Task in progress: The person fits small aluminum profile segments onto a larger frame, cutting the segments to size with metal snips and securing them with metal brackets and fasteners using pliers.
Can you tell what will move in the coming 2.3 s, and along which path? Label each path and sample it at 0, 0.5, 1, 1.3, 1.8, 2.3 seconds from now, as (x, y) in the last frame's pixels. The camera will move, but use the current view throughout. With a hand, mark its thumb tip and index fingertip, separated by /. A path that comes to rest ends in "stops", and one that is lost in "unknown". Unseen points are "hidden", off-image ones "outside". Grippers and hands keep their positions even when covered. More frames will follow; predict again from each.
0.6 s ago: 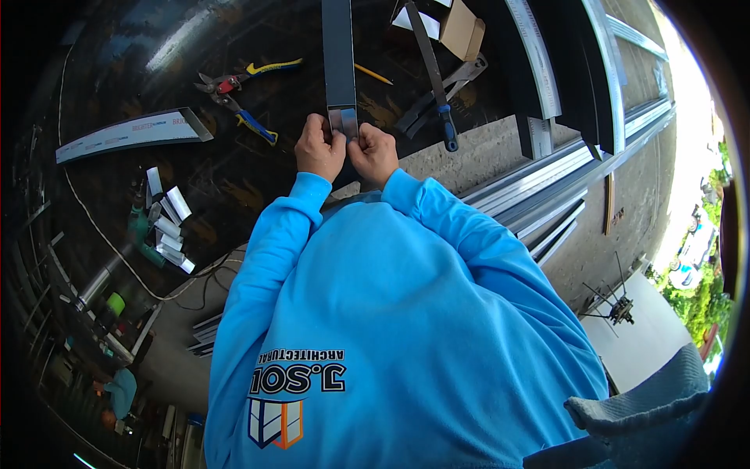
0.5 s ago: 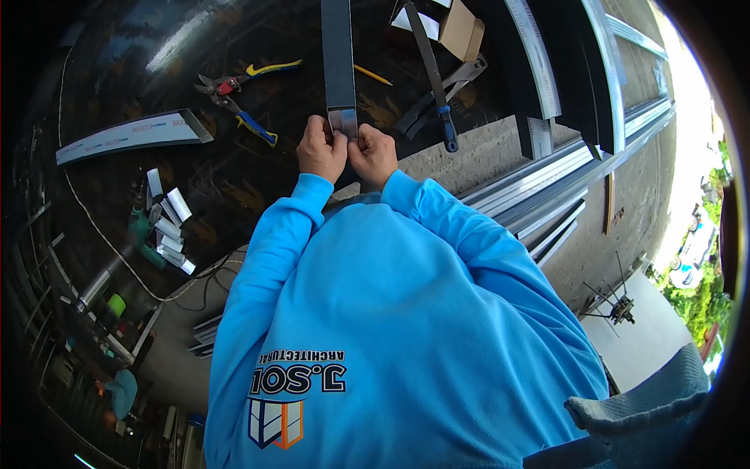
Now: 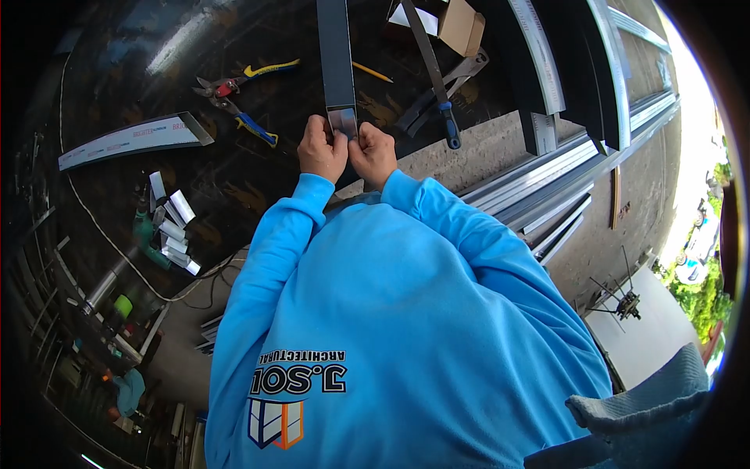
left hand: (339, 131)/(328, 129) (339, 130)/(329, 127) (340, 131)/(329, 129) (337, 129)/(325, 117) stops
right hand: (353, 138)/(363, 145) (352, 140)/(362, 142) (355, 140)/(365, 123) (354, 141)/(362, 124) (349, 137)/(358, 111) (351, 134)/(357, 105)

